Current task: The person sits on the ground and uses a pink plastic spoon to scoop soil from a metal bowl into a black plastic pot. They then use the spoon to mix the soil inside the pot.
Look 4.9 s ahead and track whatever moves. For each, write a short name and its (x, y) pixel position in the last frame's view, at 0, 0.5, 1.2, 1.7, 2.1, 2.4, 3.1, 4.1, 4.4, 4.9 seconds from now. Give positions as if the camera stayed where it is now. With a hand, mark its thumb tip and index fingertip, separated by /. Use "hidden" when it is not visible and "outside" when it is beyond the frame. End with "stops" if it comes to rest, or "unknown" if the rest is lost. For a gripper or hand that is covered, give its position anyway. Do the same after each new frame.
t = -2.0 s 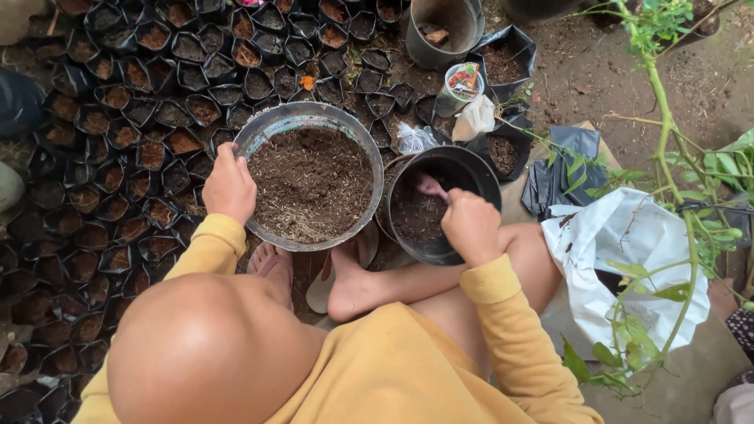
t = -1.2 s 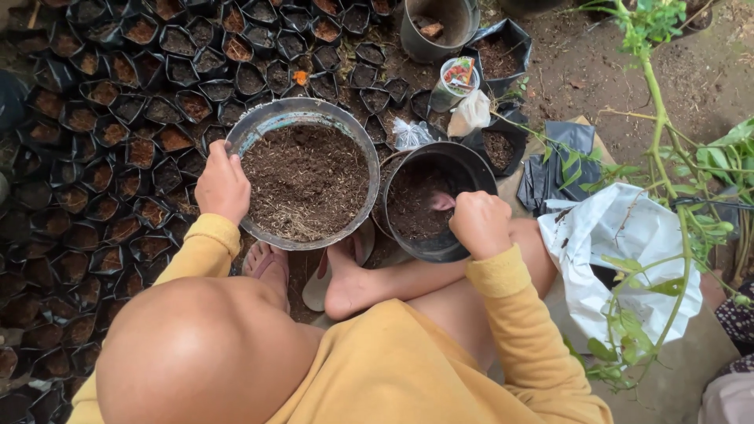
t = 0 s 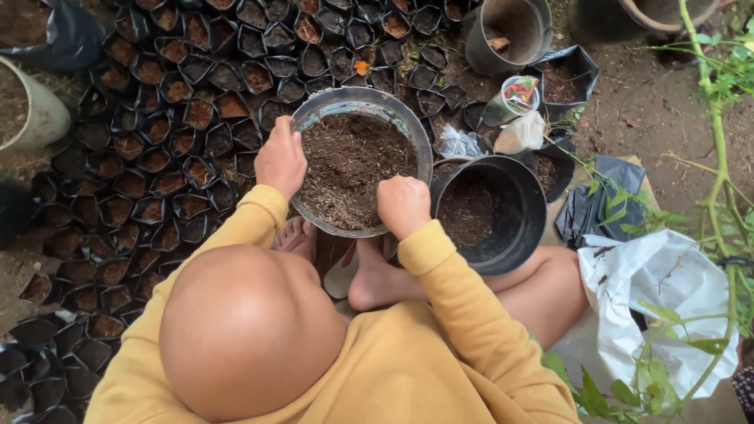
pink plastic spoon: (416, 190) (372, 202) (354, 185) (369, 180) (356, 146) (350, 191) (352, 195) (350, 131) (350, 189) (352, 149)
right hand: (390, 194)/(390, 201) (373, 204)/(383, 208) (367, 195)/(368, 198) (382, 191)/(381, 193) (366, 166)/(365, 152) (362, 209)/(356, 205) (363, 203)/(366, 206) (362, 151)/(347, 133) (366, 206)/(358, 203) (362, 163)/(361, 163)

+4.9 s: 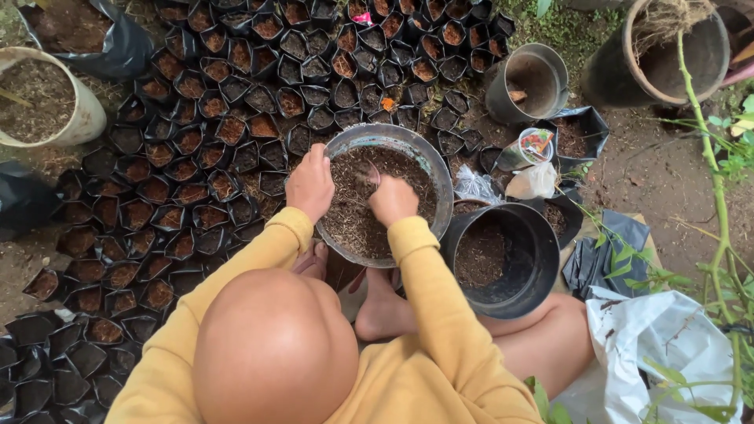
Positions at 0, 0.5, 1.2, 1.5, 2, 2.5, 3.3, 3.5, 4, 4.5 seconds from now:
pink plastic spoon: (375, 178) (375, 172) (368, 184) (363, 176) (372, 159) (378, 180) (384, 203) (395, 159) (372, 195) (370, 175)
right hand: (383, 192)/(381, 192) (391, 190)/(376, 179) (385, 200)/(369, 193) (372, 196)/(362, 188) (379, 181)/(364, 163) (389, 187)/(378, 182) (395, 194)/(398, 204) (403, 178)/(404, 180) (375, 199)/(383, 205) (379, 189)/(379, 189)

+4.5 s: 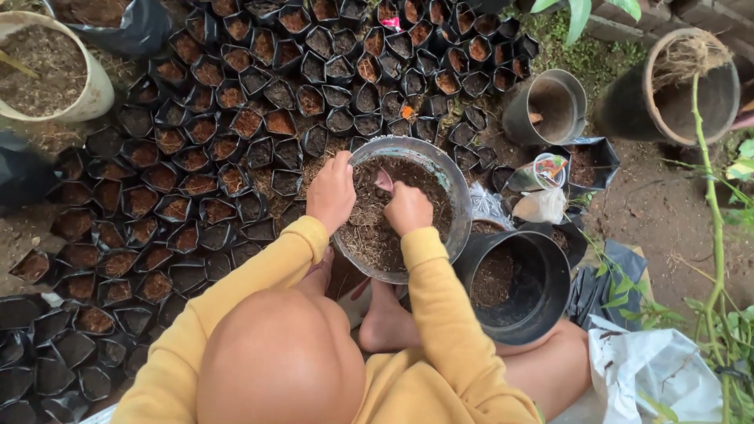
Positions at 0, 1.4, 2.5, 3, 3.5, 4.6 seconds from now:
pink plastic spoon: (388, 185) (405, 190) (400, 218) (385, 225) (415, 211) (495, 283)
right hand: (396, 200)/(394, 200) (411, 203)/(415, 202) (400, 224)/(398, 230) (390, 224)/(389, 229) (417, 212)/(416, 222) (512, 289)/(511, 291)

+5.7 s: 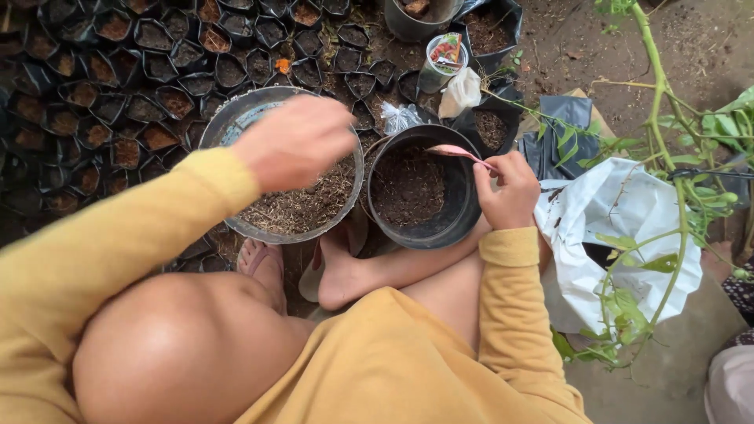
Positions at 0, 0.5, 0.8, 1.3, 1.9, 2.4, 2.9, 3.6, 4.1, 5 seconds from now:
pink plastic spoon: (468, 155) (475, 166) (477, 160) (475, 154) (475, 163) (483, 165) (486, 167) (485, 167) (481, 168) (474, 170)
left hand: (348, 143)/(343, 138) (392, 198)/(394, 193) (405, 198)/(411, 195) (402, 203)/(414, 193) (400, 188)/(403, 184) (404, 180)/(404, 172) (403, 181)/(393, 182) (395, 181)/(387, 182) (398, 195)/(399, 185) (403, 197)/(390, 195)
right hand: (476, 165)/(481, 165) (486, 170)/(480, 167) (489, 165)/(483, 163) (489, 172)/(486, 167) (483, 186)/(482, 180) (489, 186)/(487, 181) (491, 187)/(489, 183) (491, 189)/(487, 184) (487, 189)/(485, 184) (479, 190)/(477, 185)

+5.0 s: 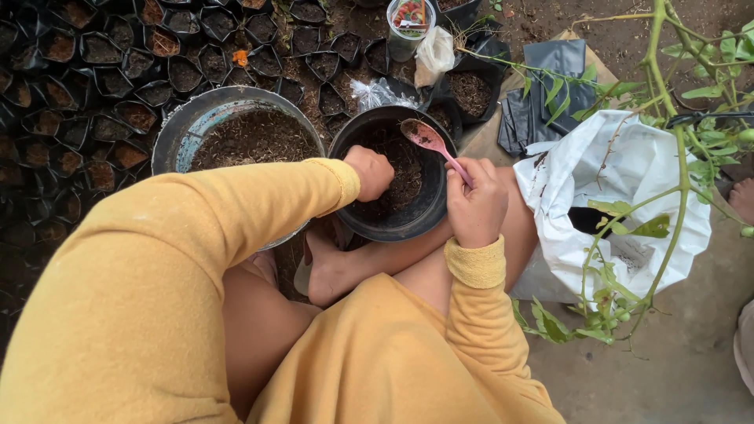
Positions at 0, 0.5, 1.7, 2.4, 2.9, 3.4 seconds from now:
pink plastic spoon: (443, 151) (433, 151) (436, 151) (435, 144) (280, 184) (226, 149)
left hand: (382, 184)/(369, 183) (387, 197)/(385, 195) (387, 182)/(385, 171) (336, 110)/(348, 100) (180, 122)/(193, 90) (152, 156)/(158, 145)
right hand: (452, 172)/(448, 167) (443, 172)/(440, 167) (446, 172)/(442, 167) (438, 172)/(432, 164) (321, 209)/(291, 185) (249, 165)/(250, 165)

